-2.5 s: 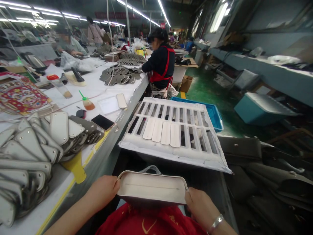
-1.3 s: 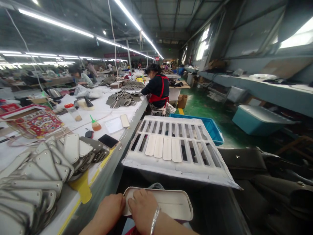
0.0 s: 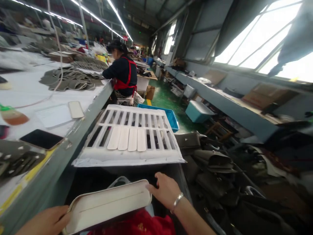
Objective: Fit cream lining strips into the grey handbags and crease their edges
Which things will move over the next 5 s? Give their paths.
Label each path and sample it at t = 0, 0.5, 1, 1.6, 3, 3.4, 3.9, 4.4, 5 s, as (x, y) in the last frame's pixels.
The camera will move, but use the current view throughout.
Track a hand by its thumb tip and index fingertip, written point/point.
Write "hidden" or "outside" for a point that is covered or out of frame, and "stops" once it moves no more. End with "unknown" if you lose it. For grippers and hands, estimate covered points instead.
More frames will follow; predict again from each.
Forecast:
right hand: (146, 186)/(153, 181) (148, 188)/(149, 196) (146, 187)/(148, 198) (147, 187)/(148, 199) (142, 190)/(147, 194) (143, 189)/(146, 195) (144, 190)/(146, 201) (144, 189)/(145, 188) (140, 185)/(138, 186)

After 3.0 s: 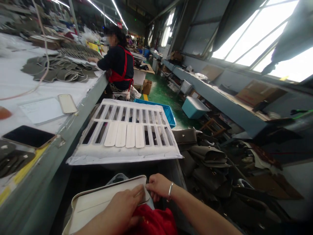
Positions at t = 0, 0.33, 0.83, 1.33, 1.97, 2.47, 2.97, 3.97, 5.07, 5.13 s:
grey handbag with cream lining: (107, 204) (114, 200) (115, 207) (112, 204) (115, 208) (116, 206) (112, 205) (111, 205) (108, 209) (109, 209)
left hand: (141, 223)/(149, 195) (61, 202)/(59, 200) (79, 211)/(65, 221) (80, 203)/(80, 195) (126, 192)/(137, 190) (121, 193)/(135, 184) (108, 192)/(116, 193) (70, 213)/(94, 195) (127, 212)/(126, 216) (127, 211)/(126, 216)
right hand: (145, 187)/(150, 191) (146, 186)/(150, 192) (148, 187)/(150, 198) (147, 186)/(148, 185) (144, 182)/(141, 184) (139, 183)/(141, 183) (130, 185)/(123, 182) (88, 196)/(83, 197) (145, 209)/(148, 214) (145, 208)/(148, 213)

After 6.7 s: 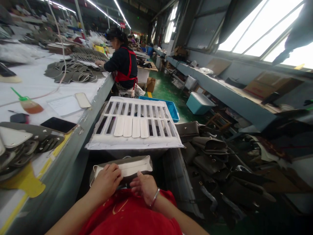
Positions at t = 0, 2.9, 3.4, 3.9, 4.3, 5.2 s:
grey handbag with cream lining: (122, 170) (120, 171) (120, 175) (128, 171) (131, 164) (130, 167)
yellow plastic creasing tool: (27, 181) (22, 177) (132, 167) (164, 166) (157, 164) (154, 160)
left hand: (121, 175)/(119, 180) (36, 189)/(43, 175) unknown
right hand: (139, 171)/(134, 180) (97, 183)/(89, 208) (129, 169)/(124, 175) (160, 162)/(163, 168) (154, 154)/(155, 156) (145, 150)/(149, 154)

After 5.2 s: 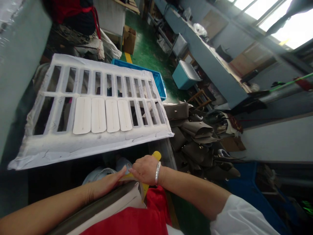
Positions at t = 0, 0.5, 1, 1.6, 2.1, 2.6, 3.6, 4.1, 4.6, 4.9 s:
grey handbag with cream lining: (105, 210) (108, 209) (106, 213) (106, 219) (107, 221) (109, 219) outside outside outside outside
yellow plastic creasing tool: (144, 176) (146, 176) (147, 179) (150, 181) (154, 184) (156, 184) (169, 206) (162, 216) (153, 206) (149, 204)
left hand: (126, 169)/(134, 182) (127, 180)/(133, 186) (132, 179)/(134, 193) (136, 184)/(143, 181) (143, 187)/(142, 184) (145, 187)/(143, 183) (146, 218)/(138, 177) (139, 205)/(144, 177) (134, 207)/(144, 176) (131, 213)/(140, 179)
right hand: (129, 170)/(136, 171) (130, 172)/(137, 173) (131, 175)/(137, 176) (133, 178)/(138, 178) (139, 180)/(142, 182) (141, 181)/(144, 182) (164, 196)/(165, 201) (161, 223)/(160, 207) (149, 211)/(148, 201) (145, 208)/(145, 202)

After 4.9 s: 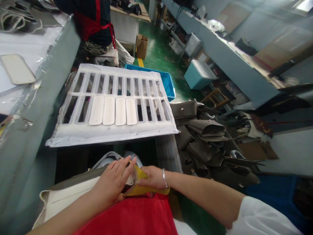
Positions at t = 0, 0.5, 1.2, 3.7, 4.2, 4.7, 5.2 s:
grey handbag with cream lining: (83, 194) (80, 192) (93, 189) hidden hidden (99, 184) (76, 185)
yellow plastic creasing tool: (142, 183) (135, 179) (146, 188) (46, 174) (48, 174) (60, 177) (70, 173)
left hand: (126, 187)/(135, 160) (127, 186)/(133, 158) (48, 206)/(46, 182) unknown
right hand: (137, 185)/(138, 181) (130, 180)/(136, 176) (149, 179)/(152, 186) (3, 206)/(39, 185) (9, 202)/(41, 185) (26, 195)/(52, 183) (41, 185)/(61, 178)

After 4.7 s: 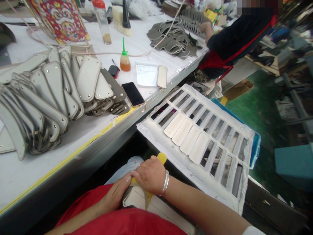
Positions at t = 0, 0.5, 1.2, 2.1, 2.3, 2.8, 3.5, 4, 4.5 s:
grey handbag with cream lining: (159, 210) (159, 204) (158, 214) outside outside outside outside (168, 231) (168, 231)
yellow plastic creasing tool: (149, 178) (155, 181) (169, 203) outside outside outside (107, 227) (115, 228) outside
left hand: (129, 190)/(132, 177) (139, 177)/(146, 171) (141, 184)/(146, 177) (135, 197)/(145, 186) (133, 198)/(140, 183) (132, 186)/(144, 184) (121, 185)/(140, 179) (135, 178)/(144, 177) (144, 184)/(144, 180)
right hand: (132, 172)/(140, 173) (139, 173)/(145, 176) (159, 185)/(166, 193) outside outside outside (122, 214)/(114, 217) (127, 219)/(119, 215) unknown

